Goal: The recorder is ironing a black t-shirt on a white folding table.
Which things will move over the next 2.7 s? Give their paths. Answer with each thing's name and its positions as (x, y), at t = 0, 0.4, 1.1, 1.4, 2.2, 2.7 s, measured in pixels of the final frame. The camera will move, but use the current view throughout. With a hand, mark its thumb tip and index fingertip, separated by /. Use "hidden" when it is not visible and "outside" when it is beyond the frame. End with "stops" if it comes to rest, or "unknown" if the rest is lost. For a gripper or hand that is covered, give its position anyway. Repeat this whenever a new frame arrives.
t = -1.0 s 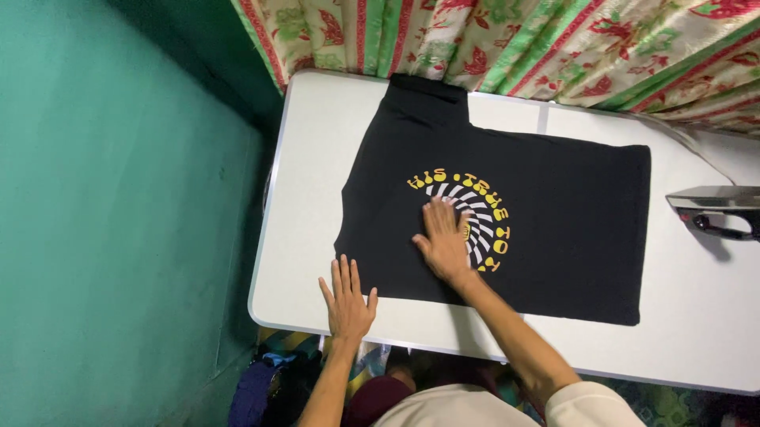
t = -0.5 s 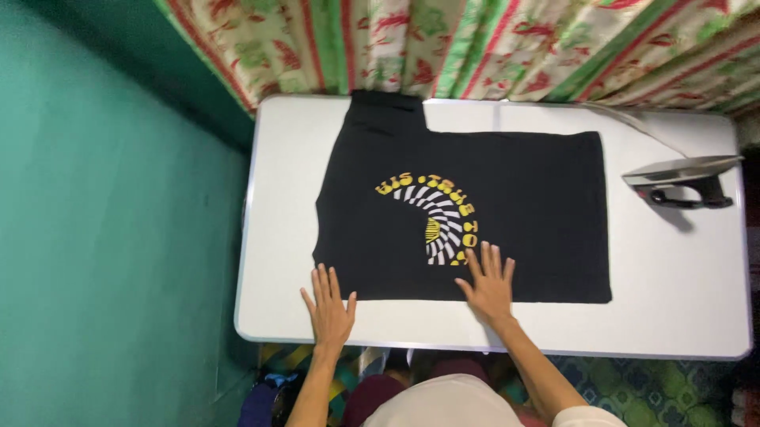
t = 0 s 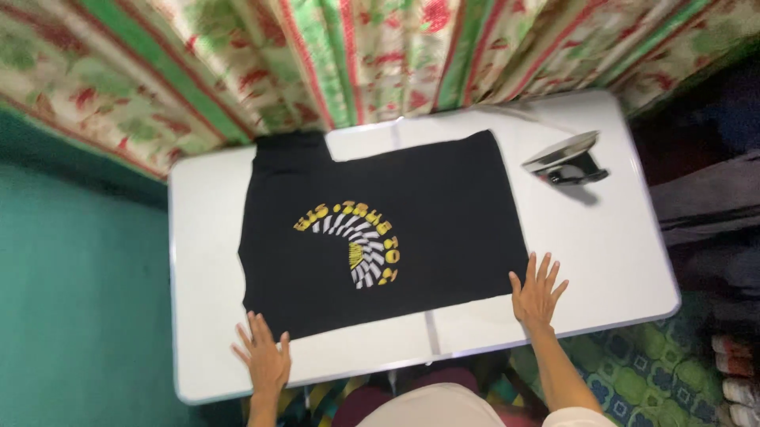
left hand: (285, 333)/(258, 315) (389, 289)/(372, 265) (388, 296)/(366, 275) (421, 286)/(401, 262) (493, 253)/(478, 223) (460, 250)/(456, 257)
right hand: (512, 273)/(535, 253) (474, 287)/(483, 257) (518, 280)/(533, 249) (533, 258)/(543, 234) (557, 176)/(569, 177) (572, 176)/(575, 180)

